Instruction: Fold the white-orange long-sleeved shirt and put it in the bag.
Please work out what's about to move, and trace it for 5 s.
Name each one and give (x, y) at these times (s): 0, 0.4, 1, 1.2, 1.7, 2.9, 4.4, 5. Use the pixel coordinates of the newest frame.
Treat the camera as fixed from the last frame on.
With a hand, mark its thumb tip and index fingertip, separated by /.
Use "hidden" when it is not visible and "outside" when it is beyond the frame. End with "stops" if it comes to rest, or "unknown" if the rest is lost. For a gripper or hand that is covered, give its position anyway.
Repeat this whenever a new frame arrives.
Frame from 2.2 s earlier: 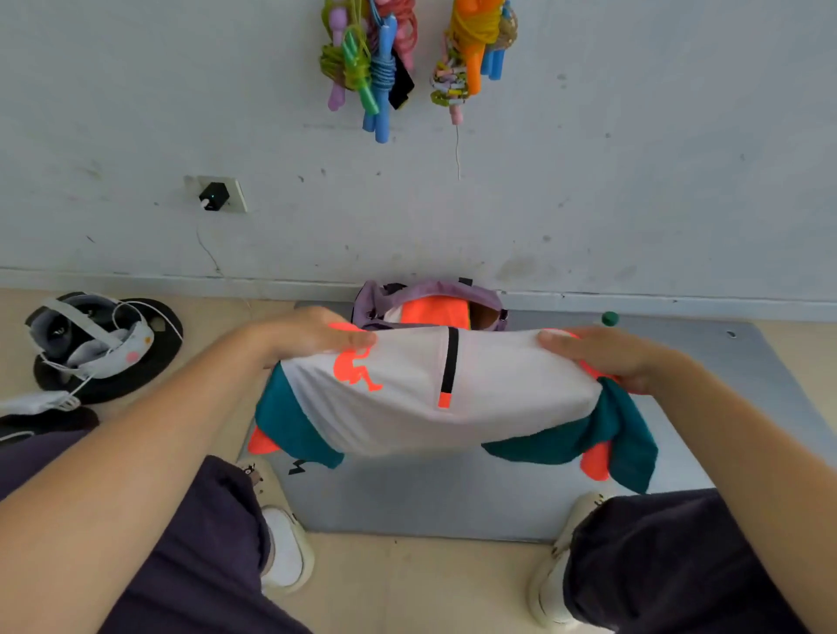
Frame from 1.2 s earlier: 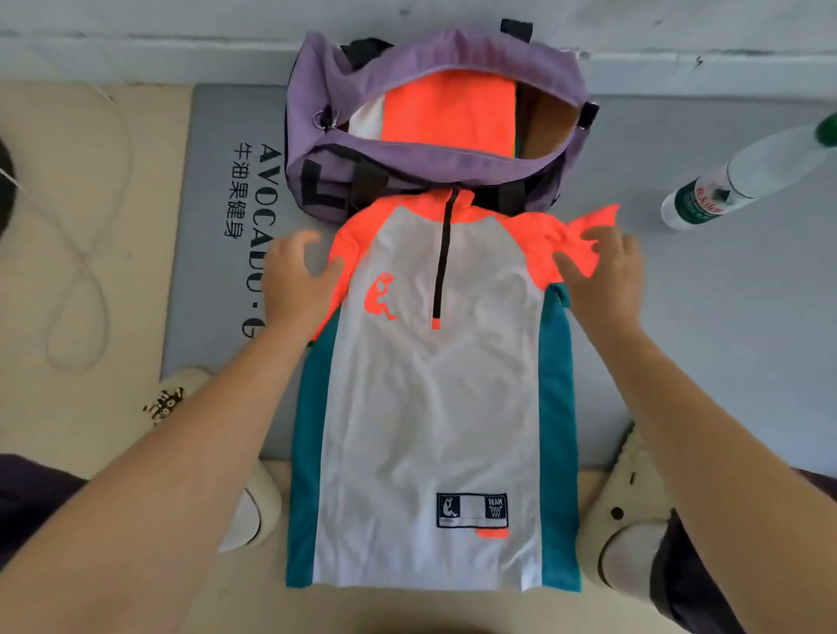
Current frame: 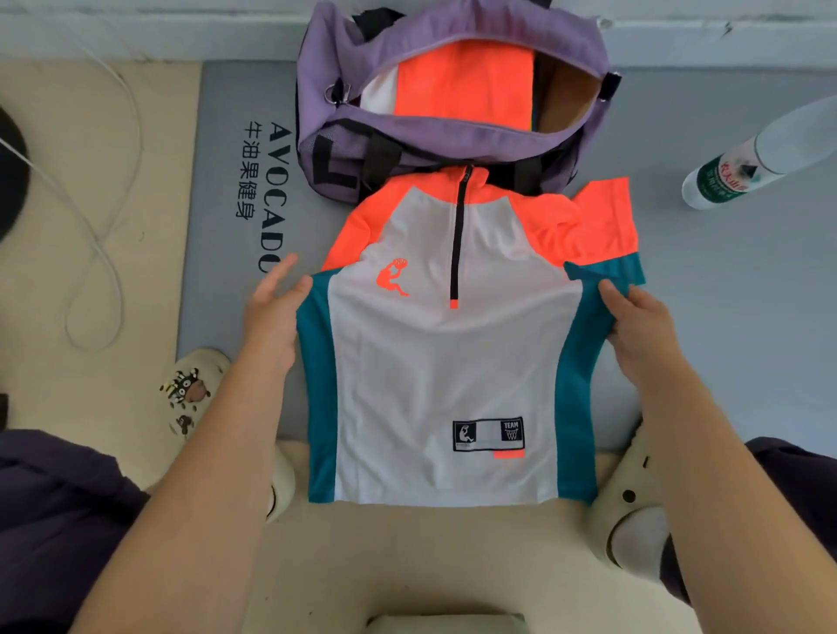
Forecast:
white, orange and teal shirt: (451, 342) (454, 323) (453, 248) (466, 259) (478, 228) (448, 338) stops
left hand: (313, 281)/(304, 259) (309, 278)/(318, 259) (228, 177)/(234, 178) (225, 186)/(234, 196) (113, 108)/(119, 136) (302, 379)/(297, 373) (370, 289)/(352, 296) (385, 251)/(369, 238)
right hand: (598, 287)/(603, 289) (606, 286)/(599, 270) (718, 188)/(723, 197) (713, 211)/(713, 218) outside (603, 392)/(610, 382) (529, 284)/(548, 295) (516, 253)/(531, 238)

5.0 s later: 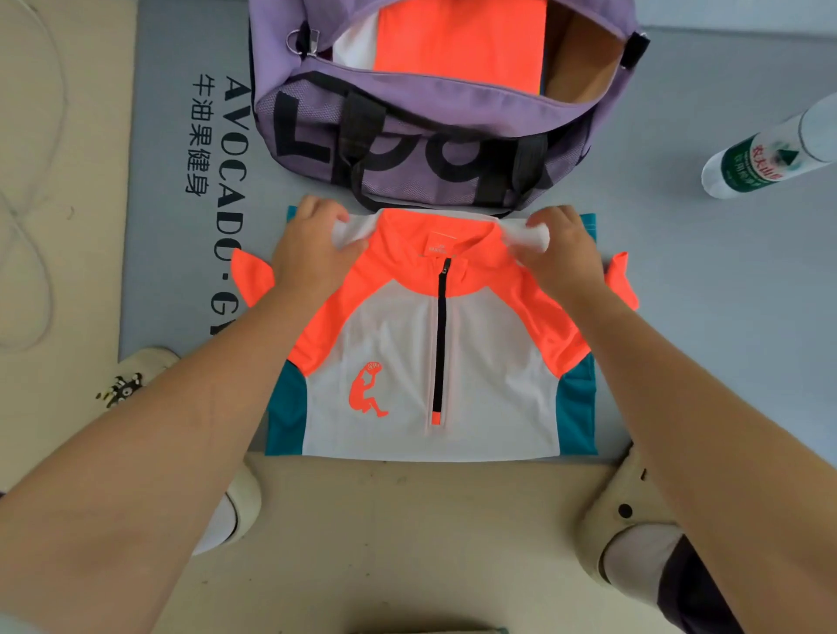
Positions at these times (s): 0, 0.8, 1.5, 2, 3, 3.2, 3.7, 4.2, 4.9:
white, orange and teal shirt: (434, 337) (445, 334) (435, 336) (430, 331) (440, 321) (435, 316) (429, 320) (441, 342) (426, 337)
left hand: (364, 242)/(345, 225) (433, 338)/(439, 296) (455, 415)/(442, 352) (449, 432)/(443, 352) (484, 369)/(487, 319) (492, 350)/(497, 299) (498, 344)/(498, 289) (529, 322)/(523, 349) (481, 361)/(494, 331)
right hand: (515, 247)/(532, 229) (547, 316)/(568, 297) (579, 430)/(594, 434) (574, 440)/(585, 449) (626, 361)/(631, 349) (598, 326)/(605, 304) (612, 344)/(627, 334) (579, 346)/(585, 374) (562, 298)/(559, 289)

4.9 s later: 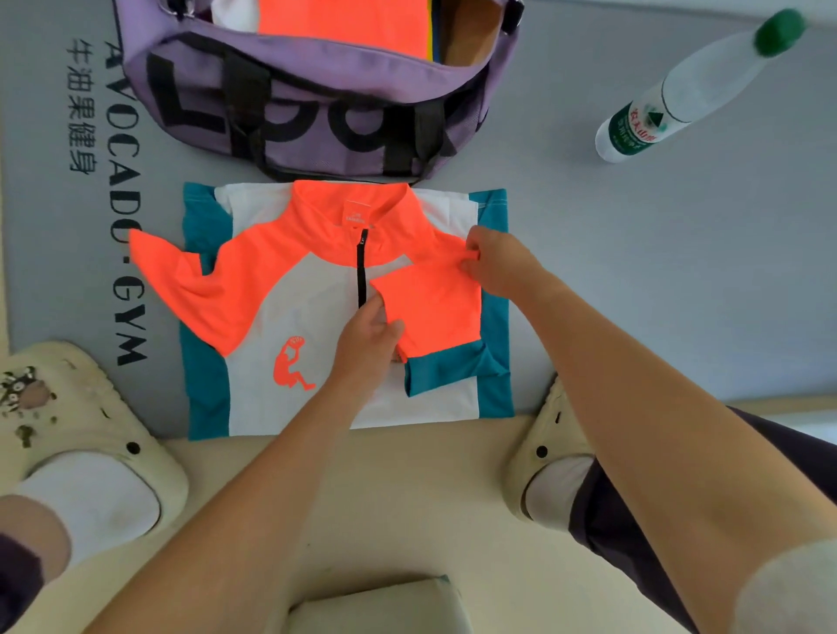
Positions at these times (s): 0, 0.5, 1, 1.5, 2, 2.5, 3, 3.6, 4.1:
white, orange and teal shirt: (345, 307) (347, 299) (352, 306) (354, 306) (332, 309) (329, 318) (350, 304) stops
left hand: (398, 326)/(407, 295) (374, 314)/(370, 309) (352, 302)/(343, 278) (222, 285)/(190, 276) (163, 266)/(112, 287) (189, 305)/(158, 323) (231, 285)/(232, 254) (239, 287)/(221, 258) (412, 376)/(414, 347)
right hand: (475, 261)/(472, 253) (461, 360)/(489, 361) (409, 318)/(423, 274) (319, 320)/(319, 256) (315, 324)/(317, 255) (316, 292)/(326, 263) (328, 298)/(343, 307) (352, 310)/(370, 302) (467, 373)/(494, 384)

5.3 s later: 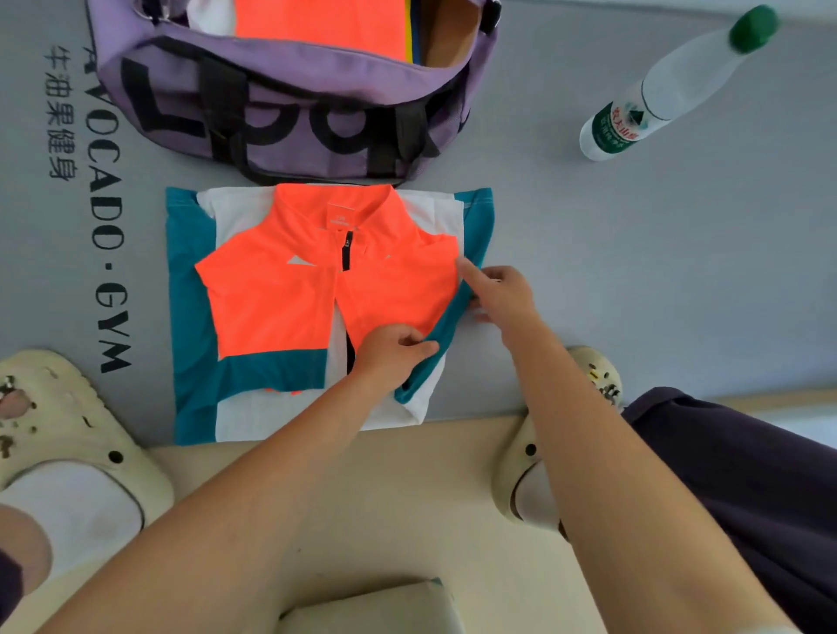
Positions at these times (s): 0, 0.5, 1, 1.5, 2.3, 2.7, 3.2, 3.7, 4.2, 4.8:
white, orange and teal shirt: (327, 307) (296, 311) (252, 322) (251, 323) (319, 357) (384, 328) (372, 308) (371, 307) (378, 315) (330, 312)
left hand: (435, 345)/(429, 351) (365, 353)/(354, 361) (229, 349)/(212, 370) (202, 356)/(185, 379) (314, 304)/(347, 275) (368, 276)/(359, 257) (275, 264)/(268, 263) (281, 279)/(274, 287) (299, 316)/(288, 323) (256, 319)/(234, 341)
right hand: (457, 258)/(471, 280) (383, 238)/(393, 243) (207, 260)/(230, 259) (313, 272)/(330, 276) (359, 340)/(360, 331) (420, 271)/(432, 267) (362, 302)/(380, 265) (348, 320)/(347, 305) (464, 283)/(486, 288) (398, 273)/(420, 272)

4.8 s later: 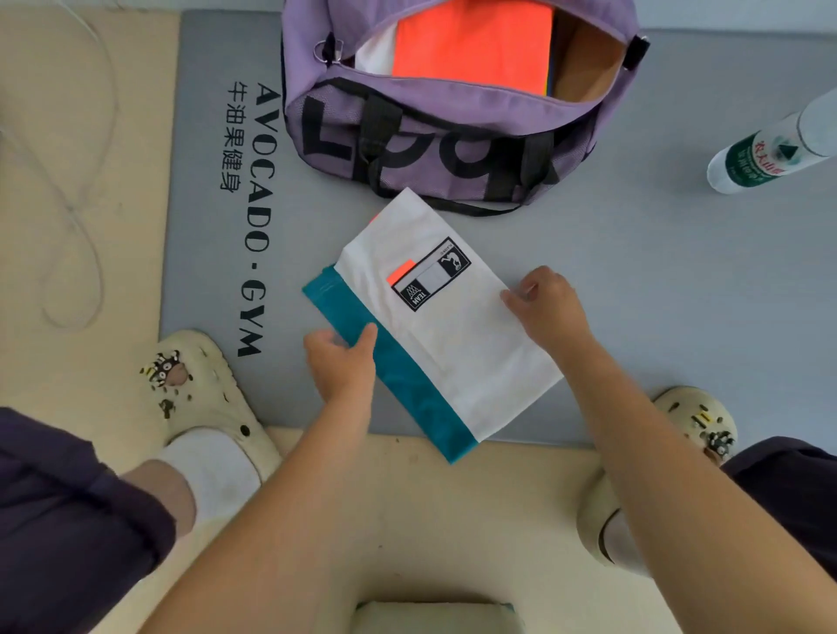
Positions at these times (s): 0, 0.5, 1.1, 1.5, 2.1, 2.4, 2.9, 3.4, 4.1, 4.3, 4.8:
white, orange and teal shirt: (435, 324) (473, 359) (486, 362) (484, 352) (469, 289) (463, 290) (451, 323) (452, 311) (497, 24) (488, 56) outside
left hand: (370, 323)/(349, 341) (419, 350)/(407, 371) (449, 365)/(440, 372) (449, 352)/(426, 342) (416, 307)/(416, 274) (405, 281)/(399, 268) (391, 262)/(398, 254) (406, 299)/(393, 314) (417, 26)/(402, 21) (430, 67)/(419, 66) (406, 18)/(383, 6)
right hand: (505, 293)/(525, 294) (526, 364)/(552, 374) (527, 351)/(552, 359) (539, 346)/(551, 346) (533, 304)/(526, 262) (542, 279)/(538, 256) (554, 261)/(541, 262) (503, 313)/(527, 331) (584, 39)/(567, 56) (544, 42)/(538, 70) (517, 7)/(528, 28)

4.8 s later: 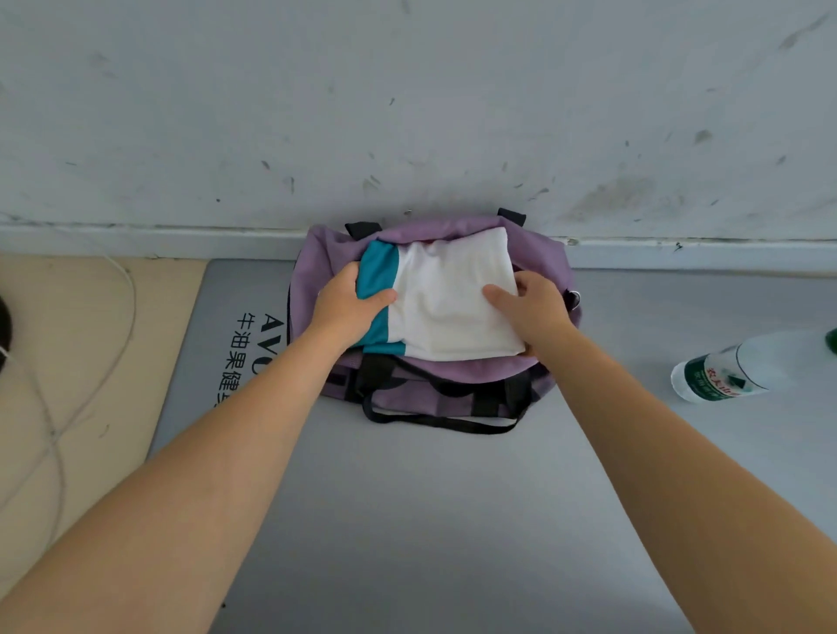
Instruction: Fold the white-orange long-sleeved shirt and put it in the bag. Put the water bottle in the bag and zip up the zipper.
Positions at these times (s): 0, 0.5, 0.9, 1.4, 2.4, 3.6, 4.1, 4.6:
white, orange and teal shirt: (438, 297) (438, 309) (421, 460) stops
purple duffel bag: (432, 320) (432, 327) (434, 327) (436, 324) (443, 490) stops
green-capped water bottle: (756, 365) (756, 365) (756, 365) (756, 365) (756, 365) (696, 554) (507, 527) (538, 448)
left hand: (396, 287)/(377, 274) (381, 343)/(345, 317) (371, 330)/(345, 328) (340, 296)/(291, 247) (719, 418)/(713, 445) outside outside/(468, 533) (427, 551)/(432, 604)
right hand: (485, 281)/(495, 291) (499, 369)/(539, 364) (516, 351)/(555, 355) (547, 301)/(574, 215) (809, 367)/outside outside outside/(474, 610) (527, 541)/(513, 496)

